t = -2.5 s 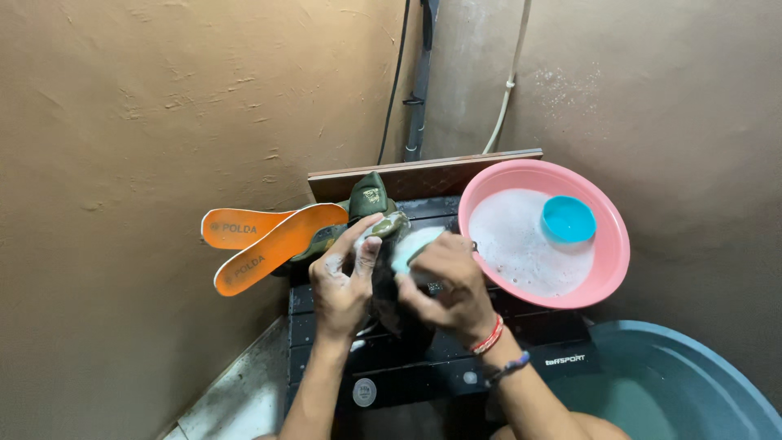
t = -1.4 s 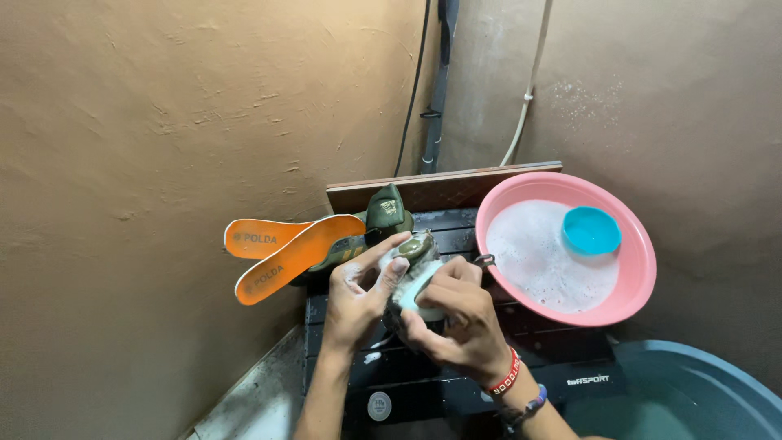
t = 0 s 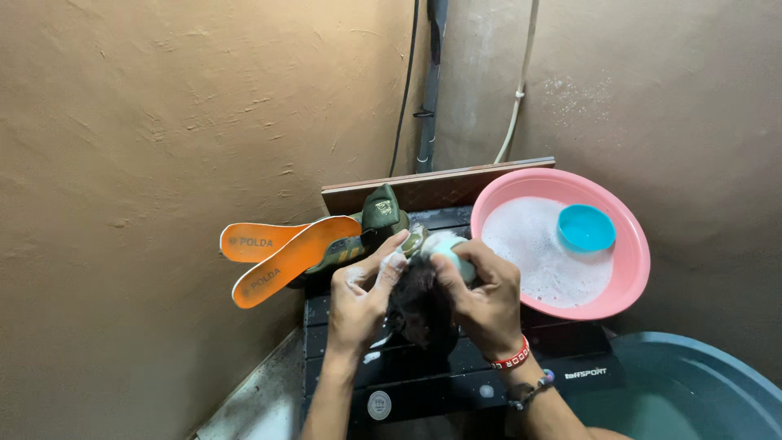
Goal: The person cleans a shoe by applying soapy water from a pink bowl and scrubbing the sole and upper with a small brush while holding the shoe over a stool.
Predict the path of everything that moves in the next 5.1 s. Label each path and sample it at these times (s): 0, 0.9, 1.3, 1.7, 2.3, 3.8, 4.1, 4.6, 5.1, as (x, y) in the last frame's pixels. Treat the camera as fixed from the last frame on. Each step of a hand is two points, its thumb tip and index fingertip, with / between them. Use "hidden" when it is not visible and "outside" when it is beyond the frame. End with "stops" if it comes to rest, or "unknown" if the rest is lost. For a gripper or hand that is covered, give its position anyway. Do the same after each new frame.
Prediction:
soapy dark green shoe: (415, 293) (432, 303) (426, 302) (425, 317) (435, 347) (387, 320) (376, 318) (381, 302) (398, 296)
small light blue scrub brush: (447, 253) (476, 264) (474, 270) (449, 296) (462, 311) (424, 334) (425, 317) (418, 287) (447, 273)
left hand: (402, 257)/(408, 235) (429, 287)/(422, 268) (434, 293)/(428, 275) (447, 308)/(431, 277) (453, 346)/(434, 294) (329, 269)/(376, 261) (294, 270)/(351, 255) (279, 284)/(331, 255) (377, 280)/(367, 267)
right hand: (439, 258)/(448, 267) (456, 256)/(476, 279) (448, 266)/(470, 284) (435, 293)/(473, 301) (435, 312)/(482, 320) (388, 339)/(438, 347) (394, 307)/(423, 333) (404, 287)/(427, 311) (428, 261)/(437, 280)

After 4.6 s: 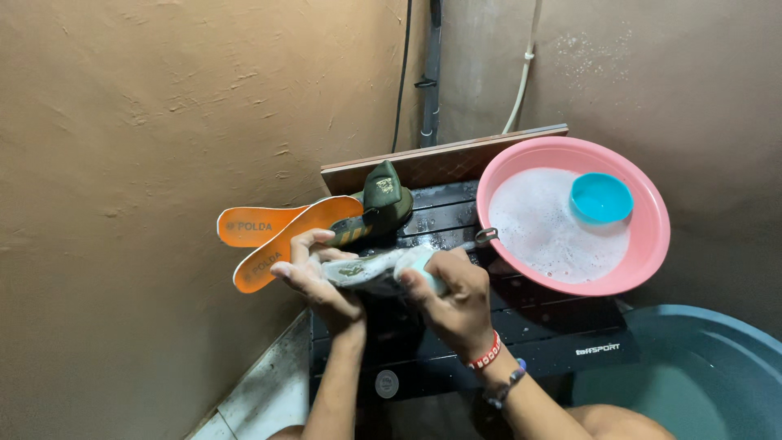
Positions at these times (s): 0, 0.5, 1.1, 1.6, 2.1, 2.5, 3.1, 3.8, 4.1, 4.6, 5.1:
soapy dark green shoe: (381, 284) (397, 278) (385, 271) (377, 264) (383, 269) (374, 274) (370, 282) (368, 285) (352, 277) (352, 265) (371, 252)
small light blue scrub brush: (419, 268) (451, 252) (423, 267) (411, 250) (425, 260) (433, 257) (419, 257) (434, 273) (429, 277) (431, 264) (394, 274)
left hand: (275, 269)/(329, 237) (373, 263)/(365, 249) (357, 249)/(362, 249) (365, 237)/(344, 246) (359, 240)/(337, 242) (337, 245)/(321, 250) (332, 261)/(329, 260) (305, 255)/(303, 261) (278, 244)/(277, 256) (287, 235)/(286, 256) (361, 231)/(344, 220)
right hand: (404, 269)/(429, 292) (431, 239)/(440, 259) (403, 256)/(416, 274) (395, 255)/(411, 271) (408, 260)/(421, 274) (418, 255)/(432, 267) (400, 252)/(411, 264) (420, 260)/(443, 284) (414, 271)/(425, 289) (415, 252)/(426, 273) (379, 278)/(399, 288)

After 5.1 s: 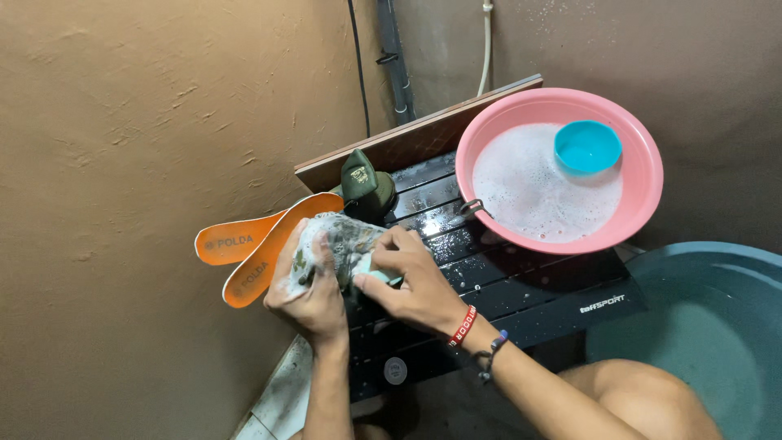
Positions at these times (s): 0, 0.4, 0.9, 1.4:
small light blue scrub brush: (373, 270) (402, 247) (366, 285) (391, 284)
left hand: (328, 234)/(309, 226) (340, 233)/(319, 225) (329, 230)/(309, 222) (305, 225)/(290, 222)
right hand: (357, 277)/(380, 283) (378, 243)/(398, 255) (349, 293)/(373, 297) (375, 284)/(394, 288)

